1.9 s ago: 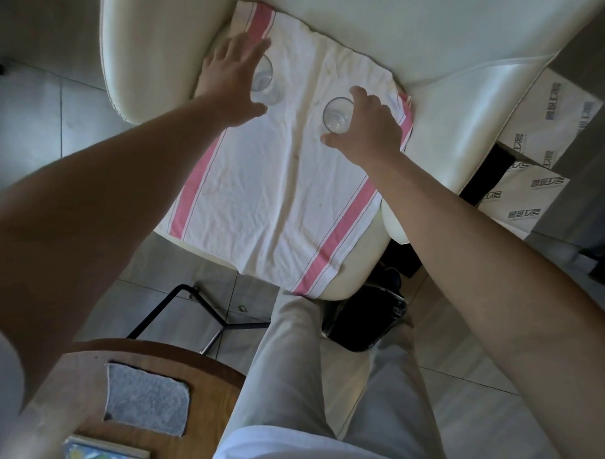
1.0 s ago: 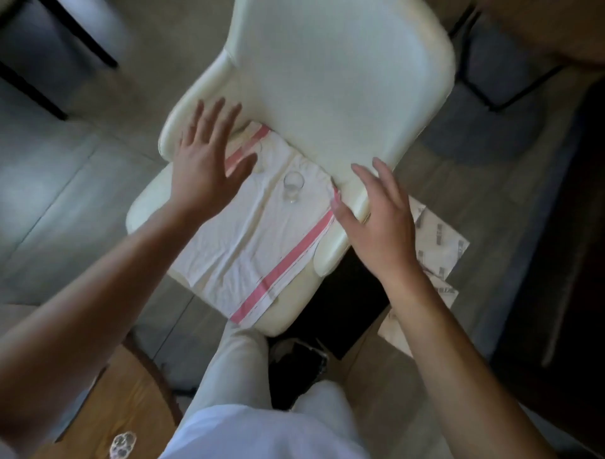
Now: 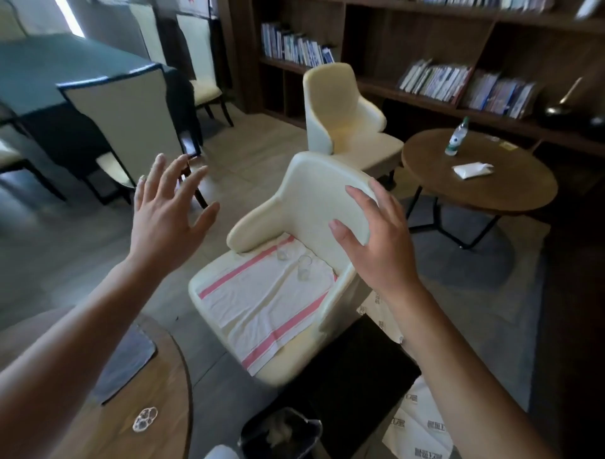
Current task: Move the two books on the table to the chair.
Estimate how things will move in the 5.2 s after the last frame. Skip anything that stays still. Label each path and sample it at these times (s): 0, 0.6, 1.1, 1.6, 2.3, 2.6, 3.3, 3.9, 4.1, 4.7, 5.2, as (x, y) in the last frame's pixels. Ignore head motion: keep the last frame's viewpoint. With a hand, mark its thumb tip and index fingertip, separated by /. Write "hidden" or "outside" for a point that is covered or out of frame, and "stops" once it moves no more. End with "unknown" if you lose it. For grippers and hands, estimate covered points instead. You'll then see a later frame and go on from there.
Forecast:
left hand: (215, 203)/(203, 170) (14, 299)/outside outside outside outside outside outside outside outside outside outside
right hand: (334, 219)/(348, 189) (133, 287)/(157, 231) outside/(16, 344) outside outside outside outside/(27, 384) (5, 435)/(41, 395) (1, 438)/(42, 402) outside/(17, 419) (5, 424)/(28, 409)

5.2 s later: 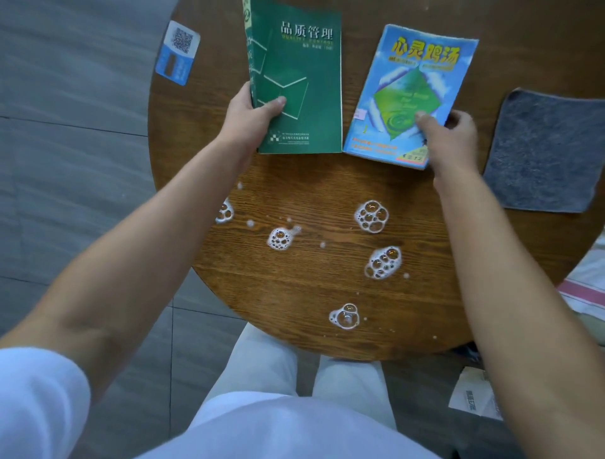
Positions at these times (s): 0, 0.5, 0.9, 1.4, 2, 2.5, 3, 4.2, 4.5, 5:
green book: (296, 79) (300, 85) (281, 178) outside hidden hidden hidden outside outside outside
blue book with green diamond: (409, 98) (429, 98) (492, 199) outside hidden hidden outside outside outside outside
left hand: (282, 103)/(275, 88) (281, 106)/(279, 99) (240, 228)/(283, 197) unknown
right hand: (415, 116)/(431, 114) (451, 115)/(464, 84) (589, 216)/(593, 158) unknown

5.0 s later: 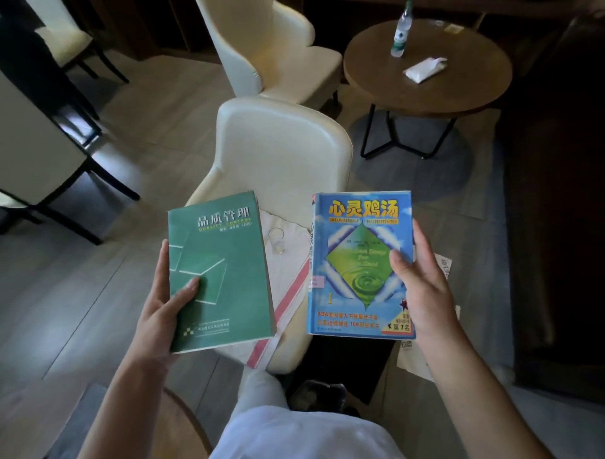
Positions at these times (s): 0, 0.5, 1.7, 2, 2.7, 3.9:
green book: (220, 273) (183, 249) (229, 258) stops
blue book with green diamond: (362, 264) (272, 246) (270, 272) stops
left hand: (200, 288)/(178, 242) (167, 254)/(157, 226) (216, 263)/(217, 251) (224, 267)/(217, 252) (223, 265)/(218, 255) (216, 270)/(183, 229)
right hand: (393, 250)/(406, 217) (289, 239)/(303, 218) (273, 283)/(283, 264) (268, 287)/(280, 267) (271, 278)/(283, 264) (371, 260)/(368, 224)

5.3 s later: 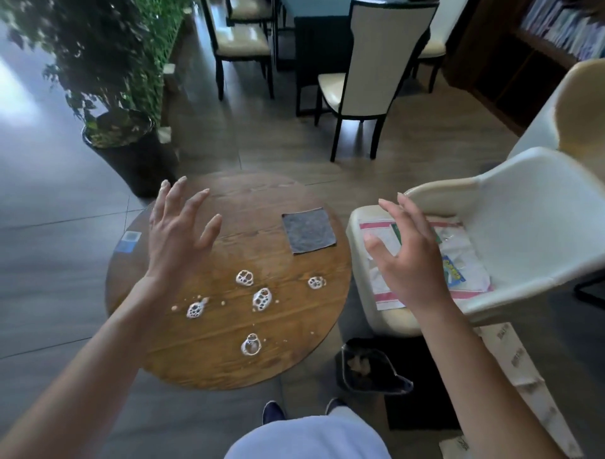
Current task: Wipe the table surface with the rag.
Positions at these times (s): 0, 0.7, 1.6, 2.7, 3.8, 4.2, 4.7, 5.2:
gray rag: (308, 231) (308, 231) (308, 231) (302, 234) (276, 304) (308, 292) (319, 275) (316, 277)
left hand: (216, 216)/(204, 191) (251, 202)/(240, 186) (287, 222)/(277, 209) (291, 224)/(291, 223) (257, 275)/(260, 273) (287, 269)/(292, 266) (298, 279)/(293, 265) (271, 294)/(266, 288)
right hand: (370, 234)/(378, 202) (340, 202)/(353, 185) (319, 218)/(326, 205) (318, 228)/(315, 222) (287, 298)/(278, 291) (321, 290)/(315, 273) (329, 275)/(333, 262) (308, 279)/(313, 263)

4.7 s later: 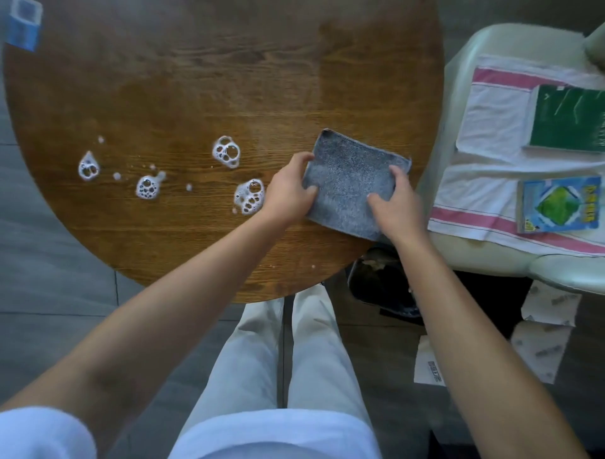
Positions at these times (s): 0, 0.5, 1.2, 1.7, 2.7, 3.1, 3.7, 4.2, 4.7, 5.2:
gray rag: (354, 185) (349, 184) (299, 196) (300, 164) (223, 148) (263, 256) (217, 255) (279, 176) (317, 238) (267, 251)
left hand: (313, 188)/(313, 155) (260, 206)/(255, 190) (145, 228)/(111, 223) (120, 223)/(88, 215) stops
right hand: (373, 194)/(390, 166) (333, 188)/(353, 157) (275, 203)/(289, 168) (270, 168)/(285, 133) (186, 156)/(198, 118) (239, 271)/(235, 236) (194, 271)/(186, 240) (237, 183)/(255, 149) (287, 246)/(305, 214) (246, 265)/(245, 230)

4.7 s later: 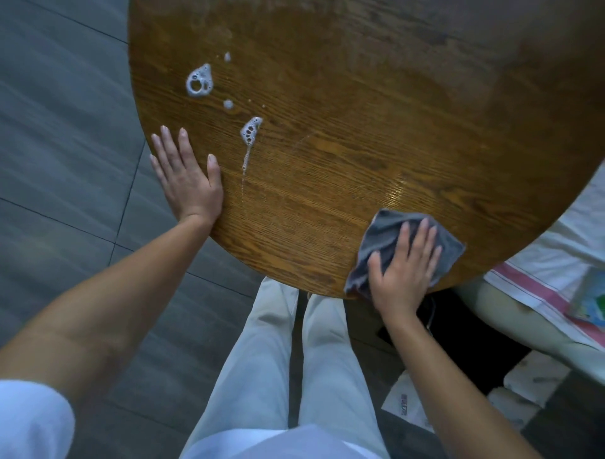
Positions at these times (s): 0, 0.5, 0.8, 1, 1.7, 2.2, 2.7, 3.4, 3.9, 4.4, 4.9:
gray rag: (403, 253) (345, 247) (444, 211) (316, 258) (286, 234) (265, 81) (263, 125) (252, 103) (192, 64) (218, 18) (291, 46)
left hand: (208, 155)/(177, 131) (208, 155)/(178, 131) (207, 155)/(177, 131) (207, 155)/(178, 132) (205, 154)/(176, 128) (189, 152)/(164, 126) (191, 152)/(163, 127) (186, 153)/(160, 127) (189, 157)/(155, 132) (202, 187)/(169, 165) (203, 187)/(168, 165)
right hand: (377, 251)/(409, 225) (326, 254)/(341, 217) (422, 213)/(460, 196) (293, 273)/(306, 235) (270, 251)/(273, 212) (238, 98)/(250, 56) (241, 144)/(247, 101) (235, 130)/(228, 91) (172, 89)/(168, 51) (192, 39)/outside (273, 70)/(281, 27)

